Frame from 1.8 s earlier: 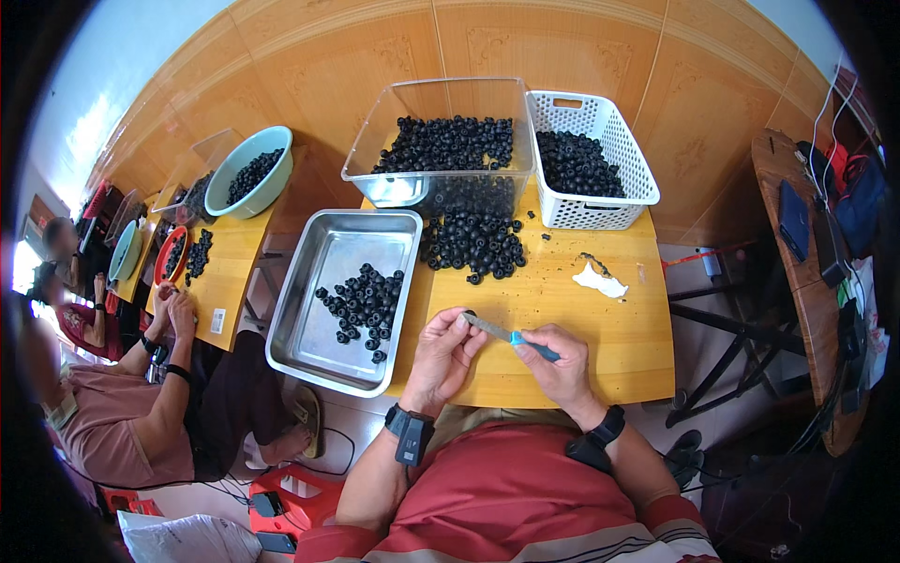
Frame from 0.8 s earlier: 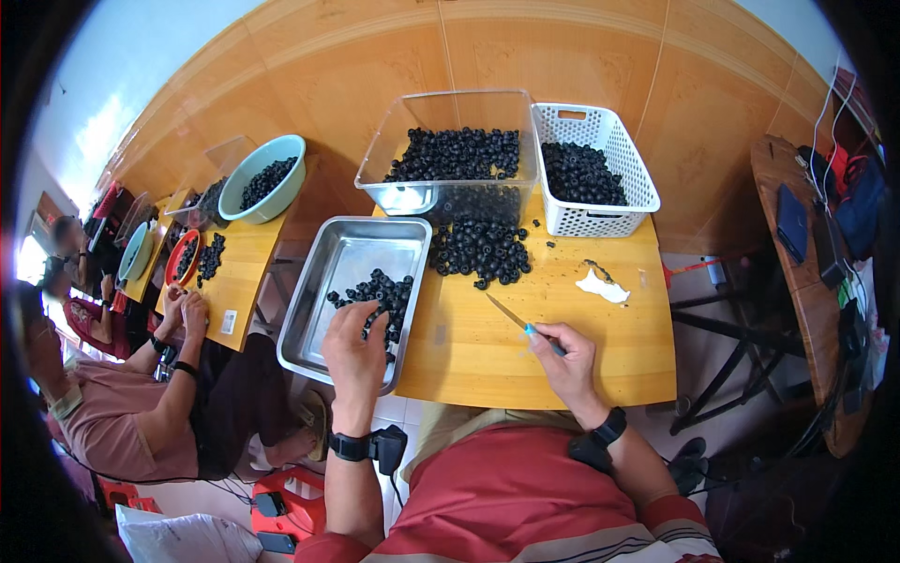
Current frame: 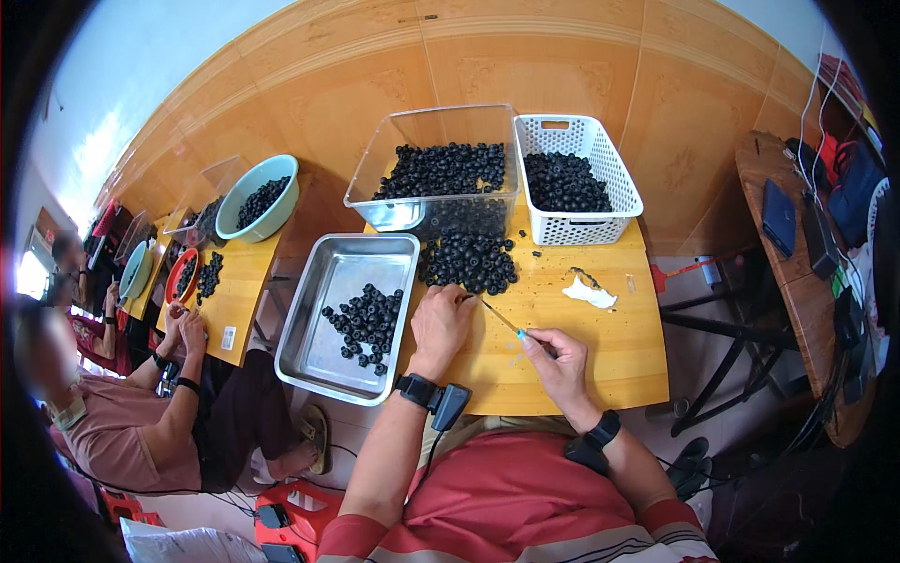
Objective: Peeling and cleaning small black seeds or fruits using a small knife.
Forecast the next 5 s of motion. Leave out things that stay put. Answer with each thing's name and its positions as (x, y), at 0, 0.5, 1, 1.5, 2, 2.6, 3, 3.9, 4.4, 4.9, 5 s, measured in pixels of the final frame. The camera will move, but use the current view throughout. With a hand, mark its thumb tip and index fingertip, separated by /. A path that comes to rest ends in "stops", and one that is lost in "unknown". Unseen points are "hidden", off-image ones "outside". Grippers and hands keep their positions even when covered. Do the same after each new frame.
small knife with teal and dark handle: (517, 332) (517, 334) (509, 343) (505, 348) (511, 340) (504, 354) (508, 344) (519, 338) stops
small black fruit: hidden (471, 314) (471, 325) (471, 331) (470, 342) (464, 337) (468, 348) hidden hidden hidden hidden
small black fruit: hidden (456, 296) (456, 296) (456, 296) (456, 296) (456, 296) (456, 296) (456, 296) (460, 305) (464, 314) (467, 317)
left hand: (472, 301)/(462, 299) (471, 319)/(470, 313) (462, 330)/(464, 321) (461, 335)/(464, 329) (461, 344)/(464, 338) (456, 343)/(459, 335) (458, 349)/(463, 342) (446, 324)/(440, 312) (465, 303)/(460, 297) (464, 319)/(465, 311) (465, 320)/(466, 312)
right hand: (525, 342)/(525, 336) (525, 342)/(524, 338) (517, 351)/(518, 345) (512, 357)/(514, 348) (516, 352)/(518, 343) (512, 364)/(514, 354) (514, 357)/(516, 347) (525, 346)/(525, 341) stops

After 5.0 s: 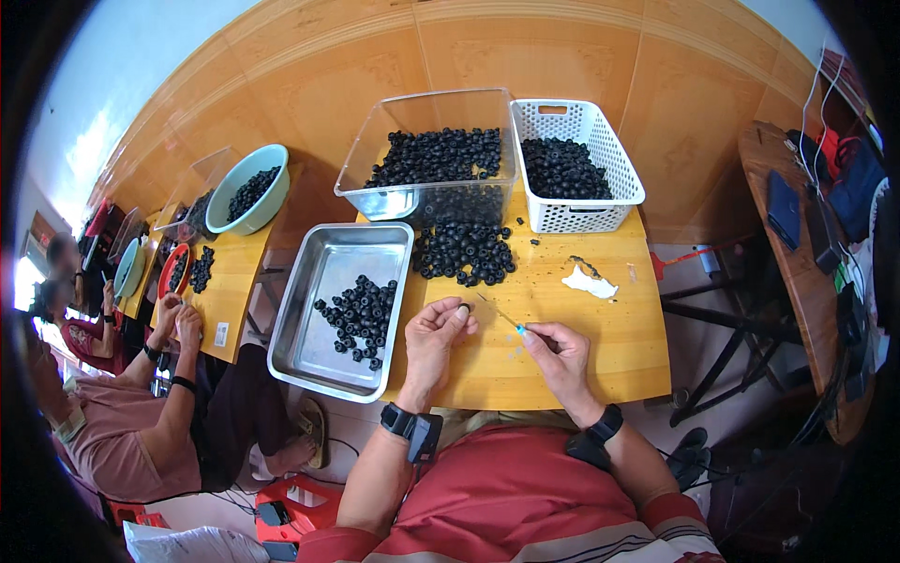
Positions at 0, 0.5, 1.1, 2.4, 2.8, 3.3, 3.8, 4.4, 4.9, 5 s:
small knife with teal and dark handle: (517, 328) (507, 336) (501, 343) (516, 325) (521, 324) (522, 323) (522, 325) (510, 335) (505, 341) (505, 341)
small black fruit: (464, 308) (468, 314) (462, 320) (396, 324) hidden hidden hidden hidden hidden hidden
small black fruit: hidden hidden hidden hidden hidden hidden (482, 305) (477, 320) stops
left hand: (461, 311)/(462, 303) (457, 320)/(464, 308) (453, 328)/(459, 316) (392, 330)/(392, 322) (442, 313)/(438, 300) (473, 288)/(467, 277) (477, 309)/(481, 303) (468, 320)/(474, 315) (466, 327)/(470, 326) (466, 327)/(468, 327)
right hand: (525, 337)/(524, 330) (515, 345)/(515, 337) (508, 354)/(511, 343) (524, 337)/(526, 330) (527, 333)/(528, 327) (529, 332)/(528, 327) (529, 333)/(528, 328) (516, 343)/(517, 336) (512, 349)/(514, 340) (512, 350)/(514, 340)

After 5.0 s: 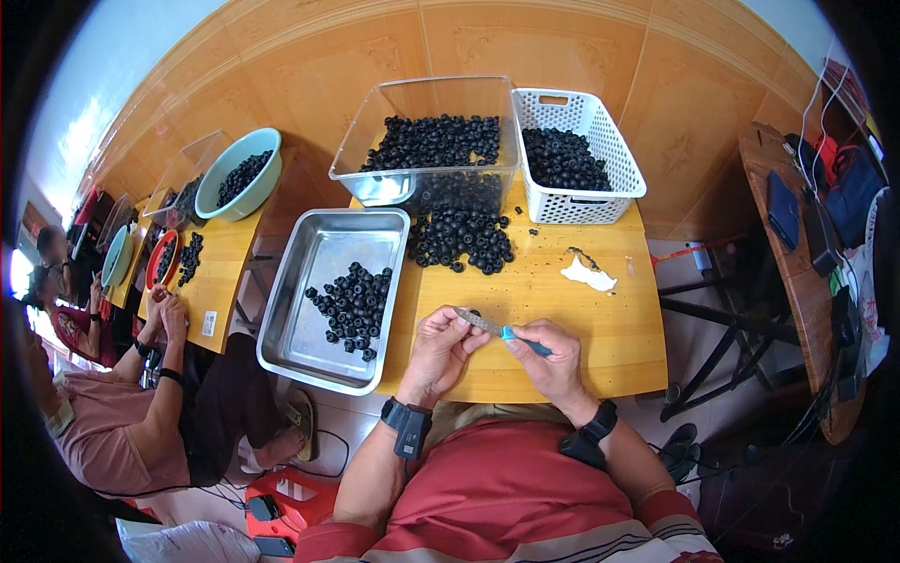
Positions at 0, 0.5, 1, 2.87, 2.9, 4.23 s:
small knife with teal and dark handle: (503, 332) (515, 317) (503, 333) (519, 315) (519, 315) (504, 332)
small black fruit: (457, 266) (457, 266) (457, 266) (476, 289) (476, 293) (474, 314)
left hand: (463, 318)/(466, 317) (455, 325)/(461, 324) (454, 326)/(461, 322) (474, 297)/(474, 285) (474, 299)/(476, 287) (466, 320)/(472, 311)
right hand: (511, 342)/(513, 331) (522, 326)/(523, 321) (511, 344)/(512, 333) (527, 326)/(524, 321) (527, 326)/(524, 321) (510, 340)/(512, 330)

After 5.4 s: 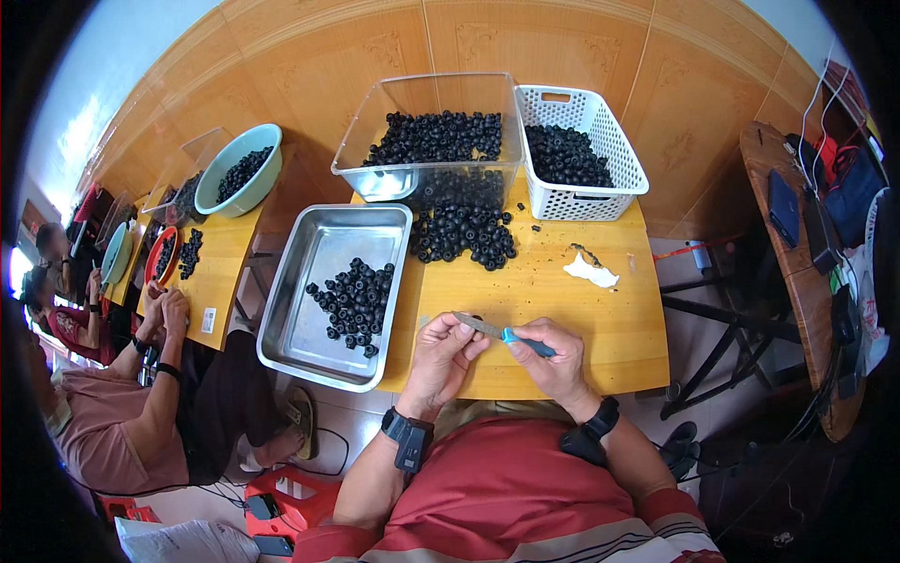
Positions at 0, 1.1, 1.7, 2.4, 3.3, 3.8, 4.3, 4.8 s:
small knife with teal and dark handle: (505, 335) (507, 330) (511, 333) (513, 326) (523, 313) stops
left hand: (465, 326)/(466, 321) (468, 333)/(469, 327) (461, 330)/(465, 322) (470, 338)/(466, 326) (464, 328)/(462, 318) (370, 297)/(368, 286) (385, 334)/(384, 328) (434, 350)/(429, 350)
right hand: (511, 343)/(514, 333) (514, 341)/(516, 329) (517, 341)/(518, 331) (521, 334)/(518, 325) (530, 324)/(527, 316) stops

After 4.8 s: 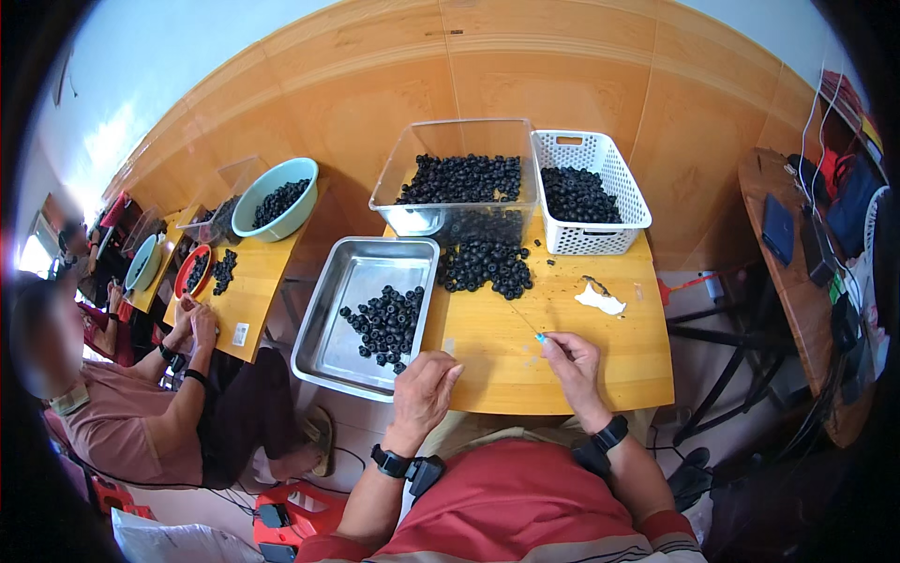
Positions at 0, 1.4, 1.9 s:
left hand: (457, 367)/(453, 366) (483, 355)/(463, 327) (495, 283)/(453, 258)

